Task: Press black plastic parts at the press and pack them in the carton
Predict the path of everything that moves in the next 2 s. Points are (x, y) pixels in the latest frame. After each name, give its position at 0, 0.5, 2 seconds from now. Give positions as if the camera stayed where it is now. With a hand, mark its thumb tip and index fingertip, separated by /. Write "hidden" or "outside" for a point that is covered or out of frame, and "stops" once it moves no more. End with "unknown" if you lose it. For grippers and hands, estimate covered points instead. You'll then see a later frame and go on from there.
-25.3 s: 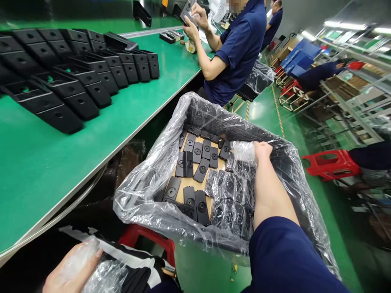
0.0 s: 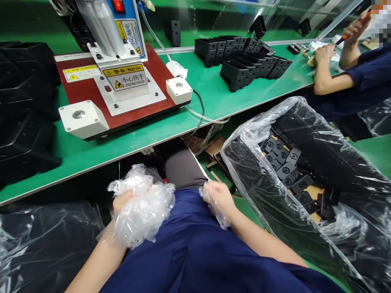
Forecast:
crumpled wad of clear plastic wrap: (142, 208) (168, 211) hidden
small clear plastic wrapper: (215, 208) hidden (176, 173)
left hand: (143, 184)/(147, 190) (173, 203)/(180, 169) unknown

